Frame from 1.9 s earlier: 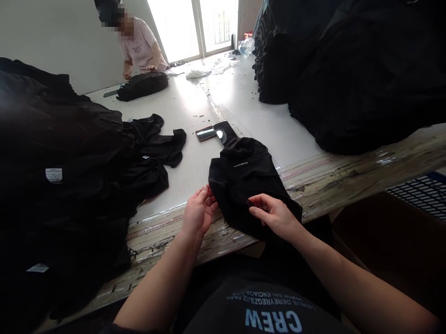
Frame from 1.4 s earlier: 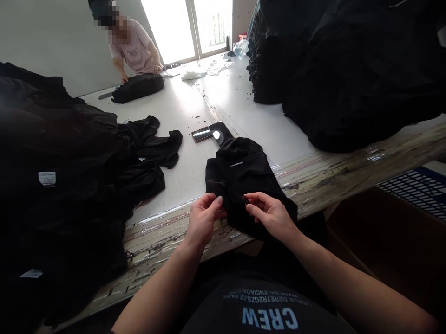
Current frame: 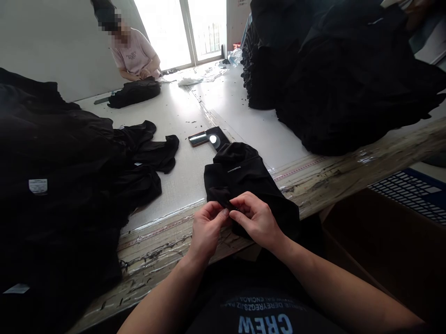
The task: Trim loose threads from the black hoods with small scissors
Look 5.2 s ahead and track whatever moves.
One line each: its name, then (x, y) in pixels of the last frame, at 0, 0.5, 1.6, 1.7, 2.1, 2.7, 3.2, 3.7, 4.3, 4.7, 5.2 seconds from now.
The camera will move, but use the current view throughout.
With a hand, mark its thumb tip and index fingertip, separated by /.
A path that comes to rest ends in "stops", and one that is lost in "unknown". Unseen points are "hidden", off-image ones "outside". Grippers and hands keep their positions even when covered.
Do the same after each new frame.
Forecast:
black hood: (244, 186) (244, 187) (236, 190) (238, 190) (241, 193) (239, 193) (230, 194) stops
small black scissors: (238, 209) (238, 208) (285, 187) (298, 226) (316, 203) (298, 213) (279, 231) (267, 240) (262, 244) stops
left hand: (231, 208)/(230, 207) (233, 211)/(232, 210) (211, 213)/(208, 207) (209, 215)/(206, 209) (199, 209)/(199, 206) (267, 249)/(272, 260) (237, 231)/(241, 236) (247, 241)/(247, 240) (251, 246)/(250, 248) stops
right hand: (231, 212)/(229, 205) (232, 210)/(231, 207) (258, 198)/(262, 206) (273, 232)/(274, 245) (293, 206)/(298, 203) (281, 218)/(283, 214) (268, 234)/(268, 224) (261, 244)/(255, 238) (259, 249)/(254, 246) stops

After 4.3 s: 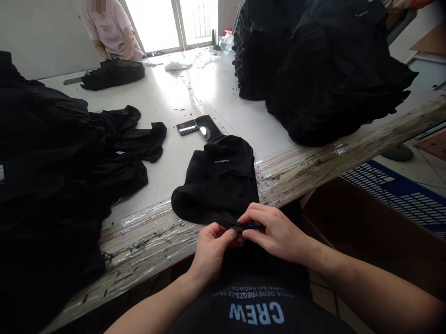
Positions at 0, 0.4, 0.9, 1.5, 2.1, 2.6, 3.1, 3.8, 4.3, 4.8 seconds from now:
black hood: (220, 184) (220, 184) (219, 184) (219, 184) (221, 189) (227, 186) (232, 175) (268, 170) stops
small black scissors: (249, 226) (249, 226) (248, 227) (248, 226) (257, 253) (285, 175) (381, 132) (369, 131) (282, 134) (286, 133)
black-screened smartphone: (208, 128) (208, 128) (208, 128) (208, 128) (208, 128) (208, 128) (208, 128) (208, 128) (211, 126) (207, 119)
left hand: (239, 229)/(238, 231) (239, 229)/(238, 230) (240, 229)/(239, 231) (240, 229)/(239, 232) (223, 240)/(222, 249) (176, 174)/(175, 172) (119, 126)/(135, 118) (222, 150)/(215, 138) (219, 147)/(212, 133) (218, 133)/(210, 123)
right hand: (246, 231)/(241, 229) (245, 229)/(241, 228) (245, 230)/(241, 229) (244, 230)/(240, 229) (254, 248)/(247, 242) (292, 175)/(286, 174) (363, 140)/(362, 139) (354, 135)/(357, 134) (286, 132)/(279, 130) (290, 132)/(284, 133)

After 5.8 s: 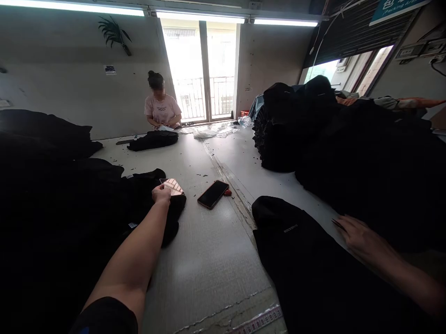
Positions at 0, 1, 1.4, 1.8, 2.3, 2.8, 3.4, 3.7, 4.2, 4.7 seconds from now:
black hood: hidden hidden (215, 316) outside outside outside outside outside outside outside
small black scissors: (339, 225) (318, 239) (329, 243) outside (337, 319) outside outside outside outside outside
right hand: (346, 229)/(334, 221) (321, 243)/(308, 231) (330, 243)/(318, 231) outside/(334, 325) (327, 314)/(322, 315) outside outside outside outside outside

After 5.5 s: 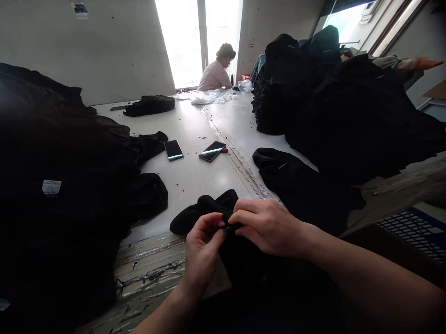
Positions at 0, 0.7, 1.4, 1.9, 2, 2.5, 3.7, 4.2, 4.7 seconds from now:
black hood: (240, 255) (243, 252) (241, 253) (247, 268) (248, 264) (246, 246) (201, 233) (201, 233) (219, 240)
small black scissors: (236, 226) (244, 219) (248, 221) (266, 205) (270, 201) (297, 174) (254, 235) (264, 238) (273, 219)
left hand: (227, 227)/(222, 216) (229, 224)/(225, 213) (211, 221)/(213, 208) (216, 246)/(223, 242) (224, 256)/(234, 268) (199, 236)/(200, 241) (248, 255)/(249, 241) (245, 241)/(246, 243) (213, 256)/(216, 263)
right hand: (239, 227)/(231, 226) (247, 221)/(240, 218) (238, 224)/(238, 230) (239, 192)/(240, 197) (238, 191)/(238, 195) (262, 181)/(266, 186) (256, 234)/(247, 230) (254, 240)/(245, 229) (264, 217)/(258, 219)

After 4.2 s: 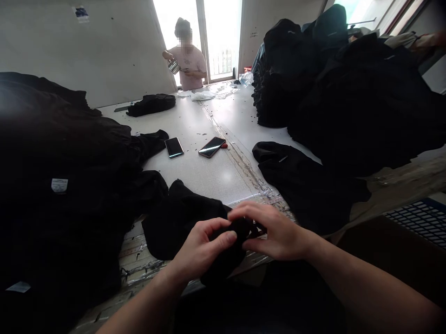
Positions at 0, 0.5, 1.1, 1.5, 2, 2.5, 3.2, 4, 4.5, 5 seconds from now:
black hood: (194, 225) (212, 232) (216, 231) (218, 232) (213, 234) (213, 236) (204, 239) (192, 163) (217, 183) (218, 188)
small black scissors: (255, 230) (266, 211) (255, 216) (254, 199) (223, 217) (229, 208) (216, 218) (268, 150) (235, 225) (236, 232)
left hand: (235, 232)/(238, 235) (205, 246)/(208, 253) (221, 234)/(226, 235) (215, 233)/(216, 230) (218, 229)/(217, 223) (213, 214)/(214, 219) (201, 218)/(203, 229) (127, 166)/(125, 171) (212, 217)/(215, 217) (220, 226)/(221, 226)
right hand: (247, 232)/(236, 221) (258, 210)/(251, 212) (246, 217)/(242, 220) (250, 204)/(248, 194) (230, 216)/(222, 216) (232, 211)/(226, 207) (223, 214)/(219, 219) (256, 161)/(253, 157) (231, 227)/(227, 221) (234, 232)/(229, 233)

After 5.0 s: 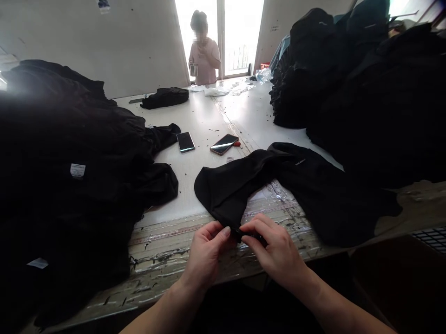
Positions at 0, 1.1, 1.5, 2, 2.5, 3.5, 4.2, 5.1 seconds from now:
black hood: (232, 186) (232, 193) (231, 194) (238, 207) (240, 205) (239, 206) (238, 214) (237, 213)
small black scissors: (249, 234) (252, 239) (260, 232) (275, 266) (240, 239) (238, 237) (254, 231) (255, 231)
left hand: (233, 226)/(233, 225) (235, 231)/(238, 241) (236, 232)/(239, 243) (215, 210)/(222, 217) (223, 224)/(223, 231) (225, 224)/(225, 230) (219, 225)/(217, 217) (233, 230)/(231, 234)
right hand: (247, 233)/(242, 233) (249, 240)/(241, 235) (257, 229)/(250, 229) (264, 268)/(262, 274) (246, 240)/(236, 233) (245, 239)/(235, 233) (237, 241)/(235, 237) (240, 240)/(238, 240)

